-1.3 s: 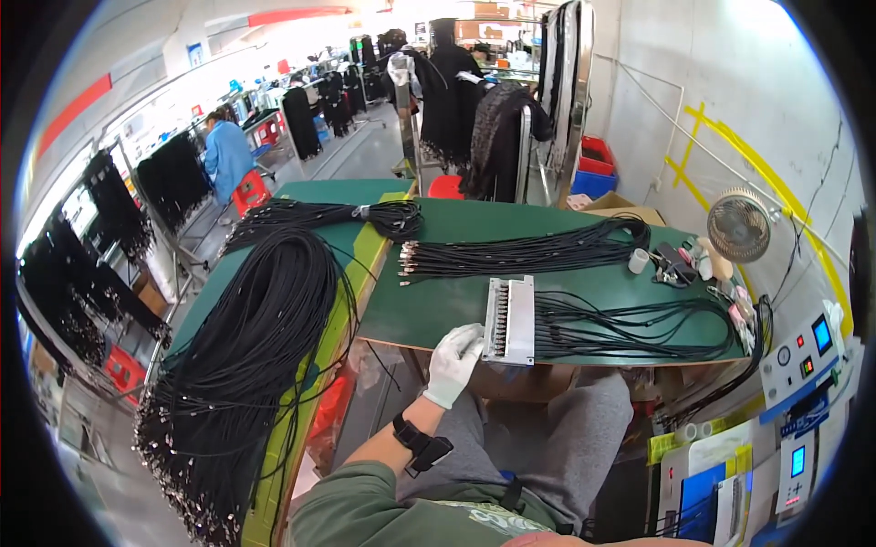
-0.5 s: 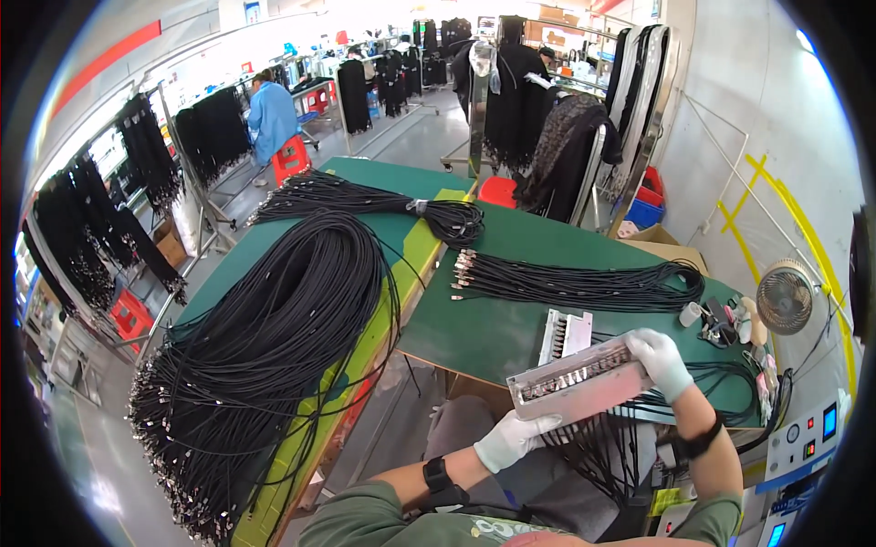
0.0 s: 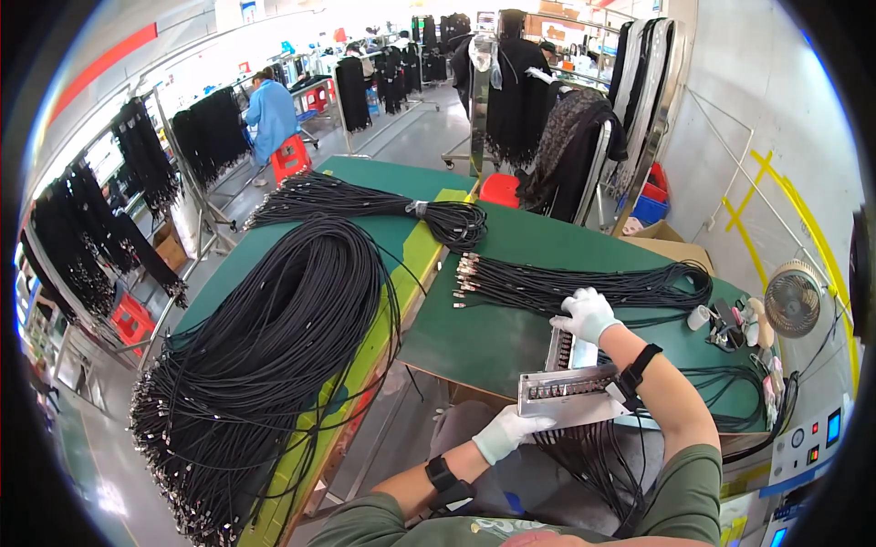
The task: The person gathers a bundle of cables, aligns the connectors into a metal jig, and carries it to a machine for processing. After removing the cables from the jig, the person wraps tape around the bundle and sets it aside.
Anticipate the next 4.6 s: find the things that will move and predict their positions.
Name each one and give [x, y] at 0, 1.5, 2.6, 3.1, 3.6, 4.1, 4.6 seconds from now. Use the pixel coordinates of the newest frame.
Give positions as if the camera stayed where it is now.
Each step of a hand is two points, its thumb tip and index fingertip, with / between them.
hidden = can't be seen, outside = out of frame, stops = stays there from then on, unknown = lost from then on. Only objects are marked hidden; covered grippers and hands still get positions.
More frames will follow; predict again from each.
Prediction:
metal cable jig: [572, 351] hidden outside hidden hidden hidden hidden
hinged metal cable jig: [572, 397] [551, 342] [528, 334] [522, 327] [529, 328] [529, 331] [533, 337]
small bunch of black cables: [712, 394] hidden outside outside outside outside outside
small bunch of black cables: [602, 468] [566, 449] [548, 452] [547, 452] [553, 449] stops
left hand: [550, 421]/[556, 405] [538, 354]/[551, 343] [520, 344]/[528, 343] [515, 339]/[523, 336] [518, 338]/[526, 334] [520, 340]/[526, 341] [527, 347]/[532, 343]

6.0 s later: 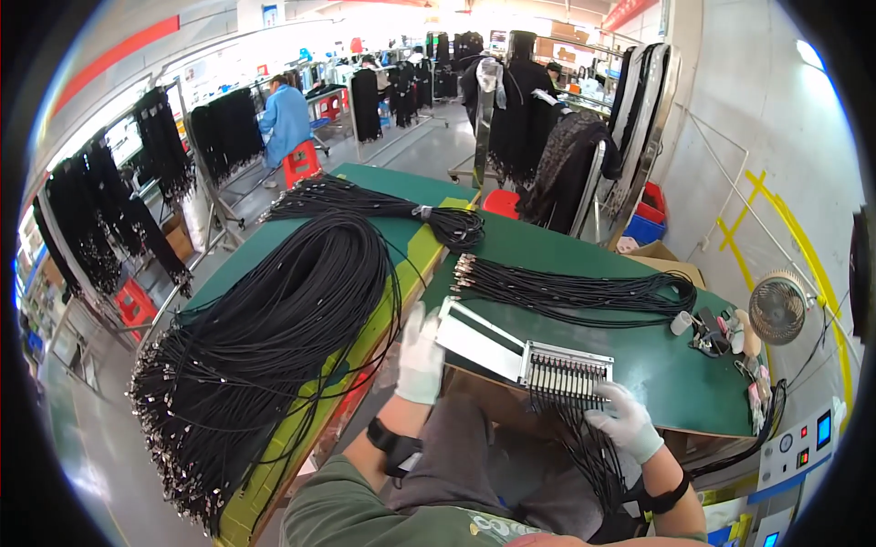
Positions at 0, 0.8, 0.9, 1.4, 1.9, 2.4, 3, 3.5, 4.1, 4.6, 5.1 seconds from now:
small bunch of black cables: [591, 451] [584, 453] [592, 440] [563, 454] [558, 467] [583, 487] [579, 398] [569, 301] hidden hidden hidden
long looped black cable bundle: [575, 291] [575, 291] [575, 291] [575, 291] [575, 291] [575, 291] [575, 291] [568, 300] [575, 308] [516, 298] [517, 293]
left hand: [447, 330]/[427, 303] [520, 394]/[519, 344] stops
right hand: [590, 419]/[597, 395] [578, 399]/[553, 406] [585, 389]/[562, 394] [559, 424]/[545, 426] [556, 426]/[542, 425] [580, 462]/[564, 461] [661, 461]/[667, 449] [647, 306]/[652, 280] [639, 367]/[654, 341] [661, 370]/[679, 349] [658, 337]/[680, 317]

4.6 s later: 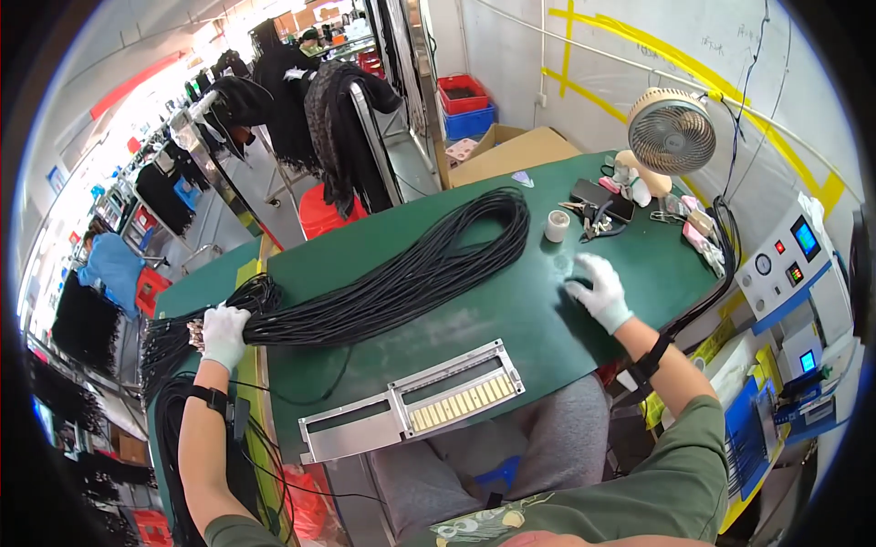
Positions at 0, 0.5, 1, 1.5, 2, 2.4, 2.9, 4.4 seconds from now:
long looped black cable bundle: [376, 301] [364, 310] [369, 312] [369, 312] [369, 312] [369, 312] [360, 318] [360, 310]
roll of clear tape: [557, 226] [551, 240] [520, 302] [523, 333] [530, 265] [444, 227] [463, 264] [467, 307]
left hand: [251, 339]/[250, 318] [440, 301]/[422, 233] [499, 317]/[489, 296] [491, 348]/[490, 338] [475, 323]/[474, 324] [457, 286]/[468, 288] [456, 287]/[460, 283] [459, 261]/[462, 254]
right hand: [568, 290]/[576, 254] [544, 252]/[558, 212] [518, 333]/[516, 255] [516, 345]/[505, 315] [519, 289]/[515, 266] [441, 247]/[447, 218] [455, 264]/[468, 270] [478, 298]/[472, 317]

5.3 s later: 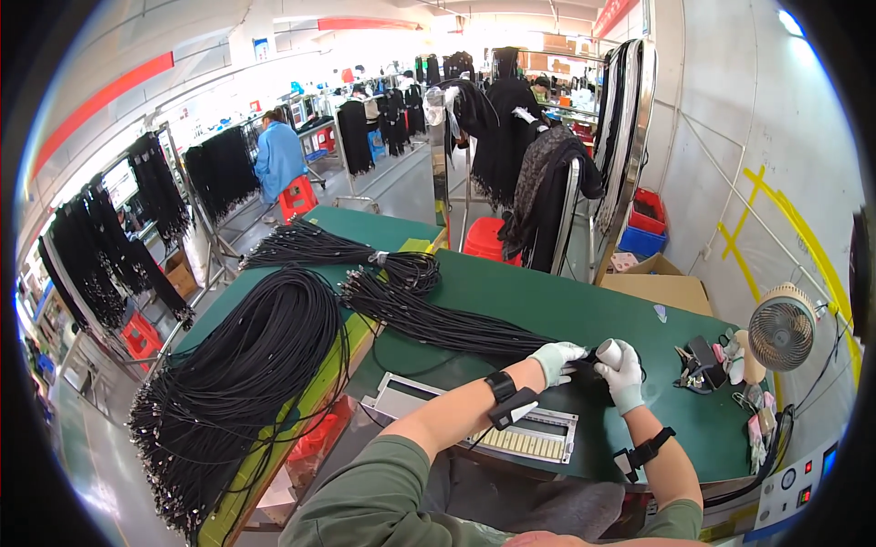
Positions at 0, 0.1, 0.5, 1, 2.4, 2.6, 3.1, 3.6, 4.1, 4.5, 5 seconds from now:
roll of clear tape: [609, 353] [612, 352] [585, 344] [600, 319] [578, 372] [573, 374] [584, 393] [596, 413] [608, 434] [593, 340] hidden
left hand: [582, 350]/[584, 352] [578, 357]/[579, 360] [574, 379]/[573, 382] [576, 376]/[584, 375] [569, 373]/[579, 378] [564, 352]/[579, 360] [575, 372]/[582, 371] [574, 377]/[564, 378] [611, 418]/[618, 416] [567, 358]/[568, 338] [528, 421]/[537, 411]
right hand: [595, 368]/[615, 343] [596, 364]/[617, 341] [578, 359]/[591, 335] [590, 333]/[608, 312] [574, 391]/[572, 368] [576, 390]/[573, 368] [580, 364]/[581, 359] [573, 359]/[584, 350] [577, 363]/[595, 352] [597, 349]/[604, 322] [610, 355]/[613, 322]

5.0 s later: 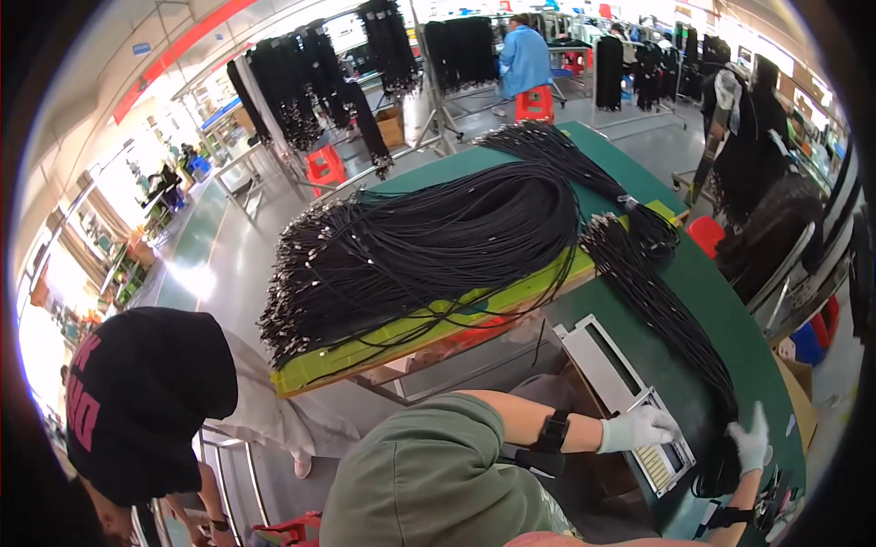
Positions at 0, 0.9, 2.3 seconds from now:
long looped black cable bundle: [677, 331] [733, 377] [604, 224]
left hand: [667, 440]/[677, 436] [702, 272]/[708, 284] [475, 400]/[482, 389]
right hand: [741, 431]/[764, 404] [734, 515]/[753, 491] [723, 397]/[727, 390]

